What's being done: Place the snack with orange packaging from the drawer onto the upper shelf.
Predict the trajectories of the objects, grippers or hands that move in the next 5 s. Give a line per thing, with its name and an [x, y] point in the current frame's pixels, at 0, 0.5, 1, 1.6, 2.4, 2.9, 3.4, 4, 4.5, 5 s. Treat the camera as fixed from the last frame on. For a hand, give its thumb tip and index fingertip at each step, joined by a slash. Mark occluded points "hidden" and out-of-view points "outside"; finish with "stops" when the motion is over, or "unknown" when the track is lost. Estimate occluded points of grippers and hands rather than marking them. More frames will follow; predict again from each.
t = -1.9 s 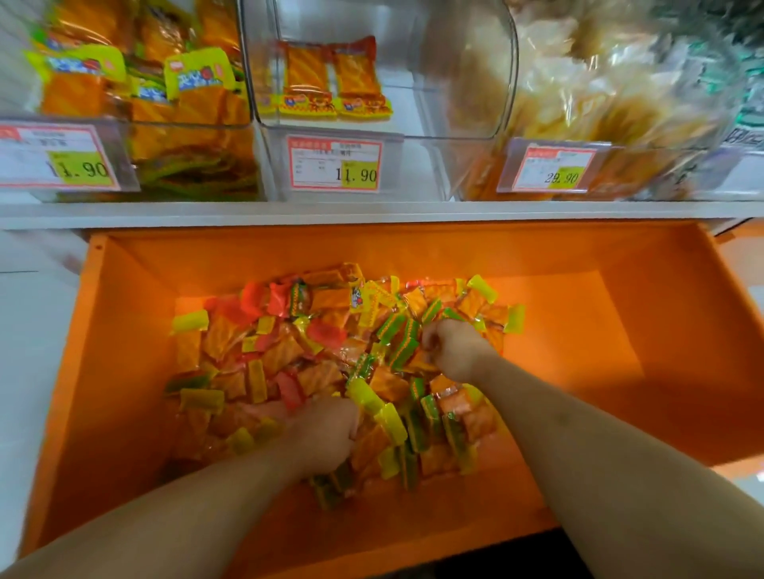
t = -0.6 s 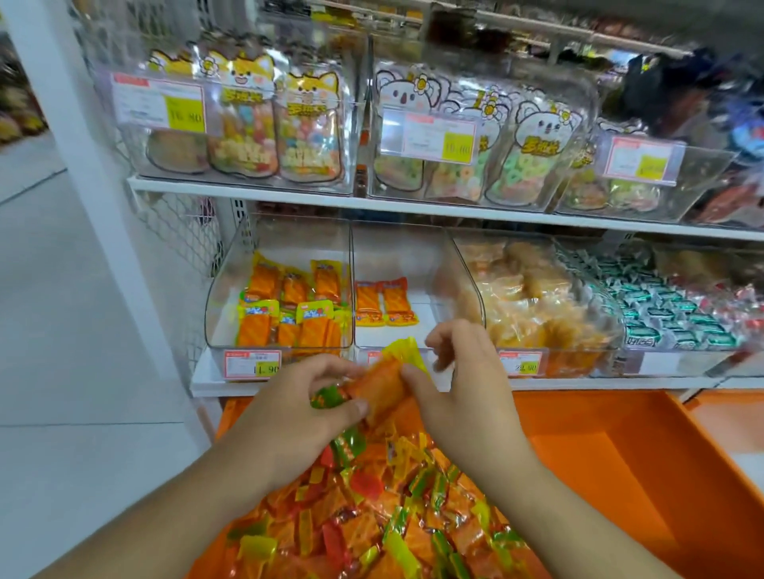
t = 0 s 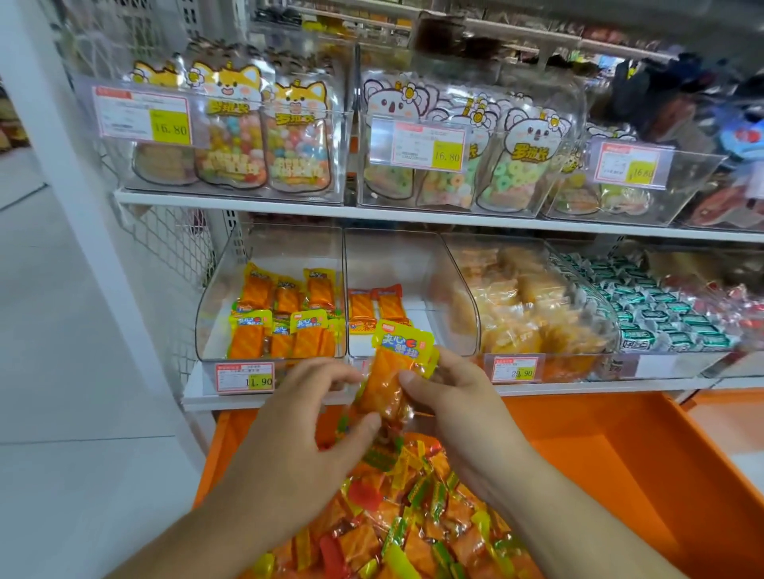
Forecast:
orange snack packets with yellow-green ends: [387, 384] [349, 385] [282, 281] [288, 292] [292, 279] [293, 289] stops
left hand: [383, 421]/[371, 376] [346, 405]/[334, 379] [284, 284]/[278, 281] [288, 288]/[272, 281] [311, 290]/[314, 271] [311, 299]/[314, 287] [328, 347]/[320, 301] [319, 344]/[304, 311] [318, 359]/[305, 312] [325, 345]/[322, 303]
right hand: [402, 374]/[394, 364] [357, 381]/[349, 350] [340, 357]/[336, 299] [346, 359]/[332, 301] [342, 365]/[326, 302] [344, 362]/[331, 302] [349, 363]/[336, 303] [350, 360]/[340, 299] [353, 362]/[340, 298] [366, 375]/[354, 317]

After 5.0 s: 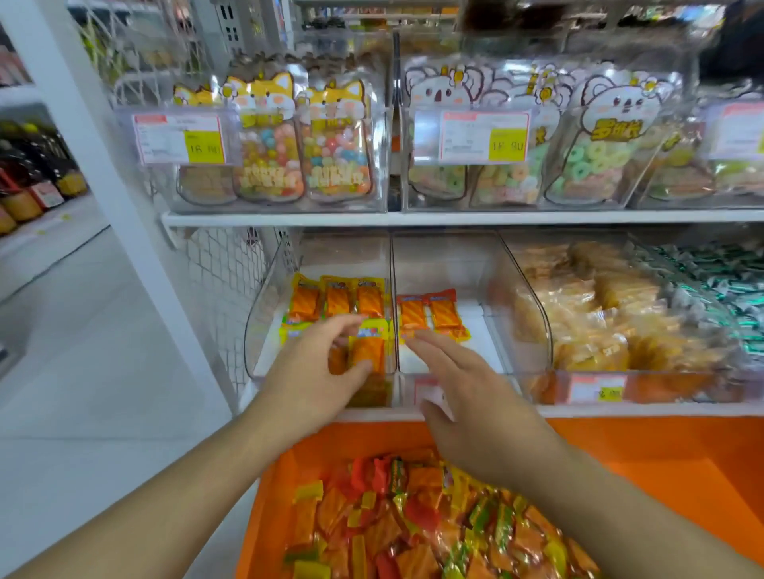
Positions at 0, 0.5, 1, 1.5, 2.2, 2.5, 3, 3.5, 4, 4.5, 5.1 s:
orange snack packets with yellow-green ends: hidden hidden hidden outside [412, 541] [425, 475] [405, 446] [390, 468] [392, 429] [335, 331] [335, 341]
left hand: [373, 360]/[369, 314] outside/[425, 566] outside outside [376, 523]/[385, 512] [384, 462]/[412, 464] [395, 437]/[404, 411] [379, 449]/[403, 454] [382, 432]/[377, 396] [334, 333]/[318, 317] [335, 338]/[320, 339]
right hand: [418, 396]/[403, 331] outside/[477, 558] outside/[431, 578] outside/[436, 574] [450, 560]/[443, 538] [445, 493]/[460, 460] [419, 465]/[429, 384] [413, 467]/[406, 434] [402, 420]/[404, 376] [375, 346]/[384, 295] [385, 356]/[384, 301]

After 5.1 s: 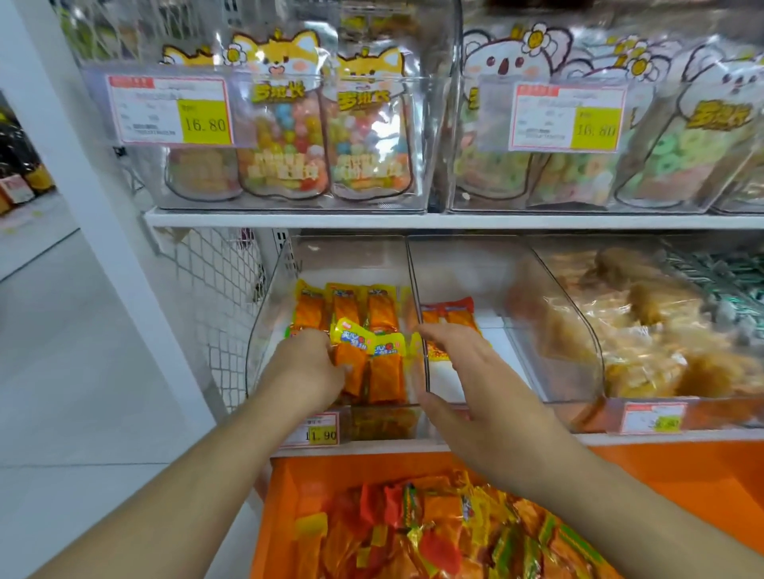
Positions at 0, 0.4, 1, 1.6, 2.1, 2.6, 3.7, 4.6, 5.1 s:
orange snack packets with yellow-green ends: hidden hidden hidden hidden hidden hidden [521, 515] [492, 478] [496, 507]
left hand: [350, 361]/[332, 362] [347, 371]/[351, 320] [354, 374]/[352, 334] [479, 457]/[488, 443] outside outside [463, 528]/[474, 501] [465, 479]/[458, 440] [487, 524]/[475, 468]
right hand: [419, 389]/[417, 322] [421, 390]/[418, 320] [424, 395]/[417, 320] [548, 463]/[541, 451] outside/[560, 561] outside/[545, 555] [574, 498]/[573, 469] [484, 502]/[509, 489] [541, 496]/[485, 466]

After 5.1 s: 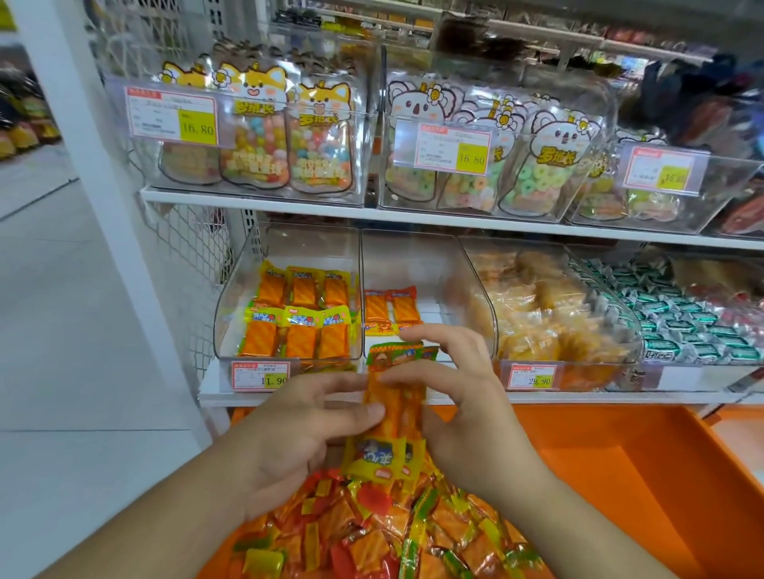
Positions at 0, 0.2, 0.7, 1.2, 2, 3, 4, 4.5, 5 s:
orange snack packets with yellow-green ends: [392, 411] [375, 394] [376, 424] [377, 381] [344, 360] [271, 276] stops
left hand: [383, 419]/[384, 391] [373, 406]/[362, 358] [384, 445]/[386, 379] [366, 387]/[364, 363] [309, 326]/[312, 312] [228, 312]/[216, 251] [232, 336]/[235, 297] [254, 484]/[236, 433] [240, 486]/[238, 449]
right hand: [426, 408]/[382, 377] [439, 377]/[425, 328] [391, 407]/[392, 377] [389, 398]/[399, 374] [347, 372]/[364, 351] [264, 283]/[283, 273] [295, 366]/[297, 336] [300, 577]/[289, 529] outside/[244, 515]

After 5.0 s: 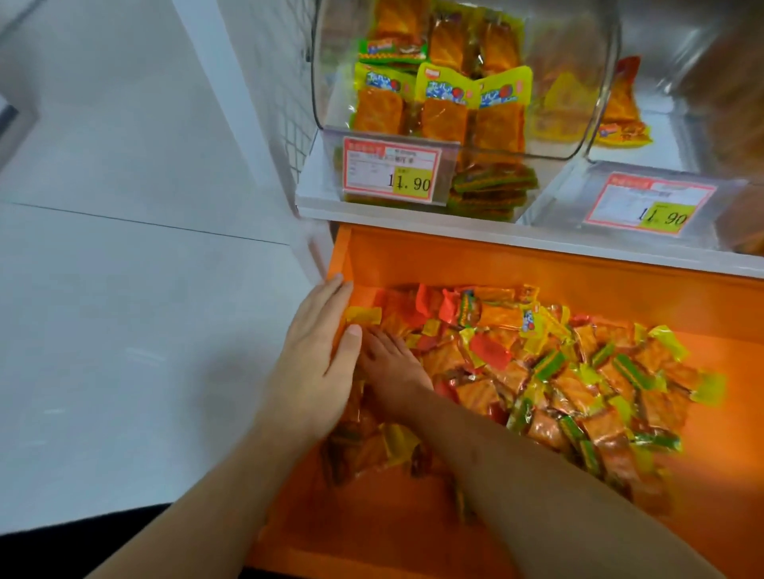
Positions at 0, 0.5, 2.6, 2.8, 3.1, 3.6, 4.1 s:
orange snack packets with yellow-green ends: hidden hidden outside outside outside [759, 205] [725, 173]
left hand: [353, 320]/[348, 276] [352, 317]/[350, 279] outside outside outside/[738, 178] [720, 301]/[684, 165] [697, 189]/[736, 152]
right hand: [363, 401]/[348, 338] [343, 387]/[352, 320] outside outside outside outside outside/[737, 95]

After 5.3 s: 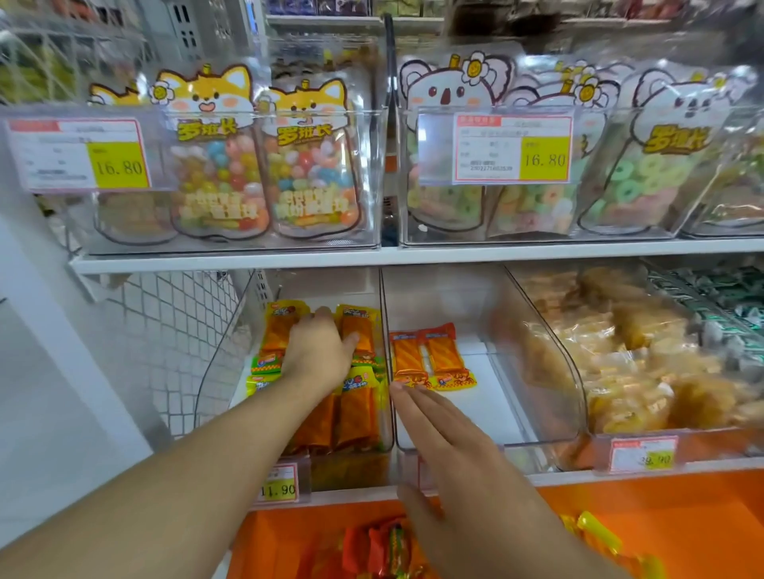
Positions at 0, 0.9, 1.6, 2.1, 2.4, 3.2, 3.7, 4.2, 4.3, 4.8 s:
orange snack packet with yellow-green ends: hidden hidden hidden outside outside outside [447, 535] [370, 484] [335, 481] [421, 540]
orange snack packet with yellow-green ends: hidden hidden hidden [573, 570] outside outside [499, 485] [481, 493] [498, 486] outside
left hand: [355, 330]/[328, 325] [385, 419]/[375, 389] outside outside outside outside outside/[416, 492] [362, 492]/[347, 467] [341, 478]/[316, 455] [426, 546]/[407, 499]
right hand: [391, 469]/[384, 370] [463, 532]/[453, 442] outside/[601, 564] outside/[583, 565] outside outside [482, 523]/[453, 511] [500, 525]/[480, 476] [520, 512]/[508, 472] [493, 569]/[497, 513]

